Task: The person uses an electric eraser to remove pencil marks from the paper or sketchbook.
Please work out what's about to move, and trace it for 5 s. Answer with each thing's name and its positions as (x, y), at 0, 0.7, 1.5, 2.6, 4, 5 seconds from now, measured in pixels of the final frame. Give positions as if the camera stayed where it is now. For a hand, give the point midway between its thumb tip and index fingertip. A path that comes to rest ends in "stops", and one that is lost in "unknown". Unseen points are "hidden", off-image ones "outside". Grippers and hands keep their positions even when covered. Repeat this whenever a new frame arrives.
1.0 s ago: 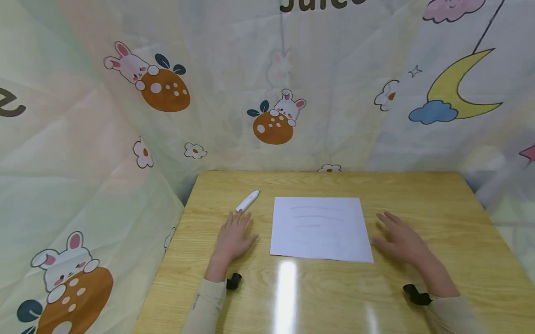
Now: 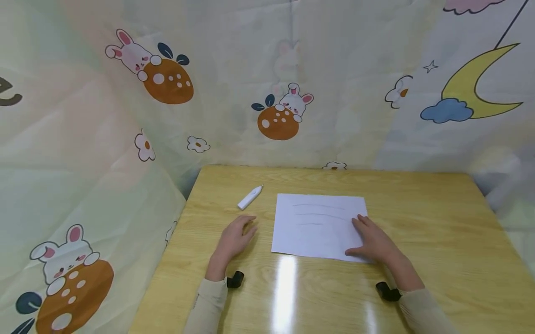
white electric eraser pen: (250, 197) (251, 197) (254, 196) (263, 196) (281, 208) (287, 207)
left hand: (257, 225) (255, 197) (257, 197) (268, 194) (286, 209) (289, 207)

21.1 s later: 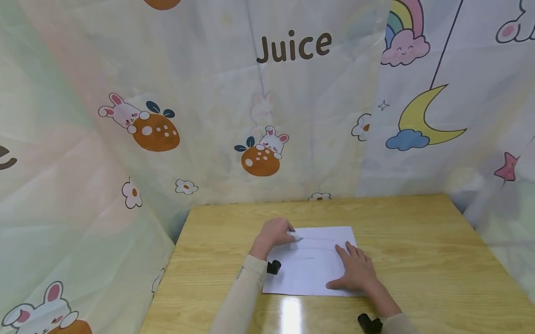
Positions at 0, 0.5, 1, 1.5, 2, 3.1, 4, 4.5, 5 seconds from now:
white electric eraser pen: (293, 235) (292, 234) (293, 234) (295, 233) (296, 232) (295, 232) (298, 232) (300, 232) (304, 232)
left hand: (297, 237) (296, 237) (298, 236) (299, 236) (298, 235) (301, 236) (303, 236) (306, 236) (308, 237)

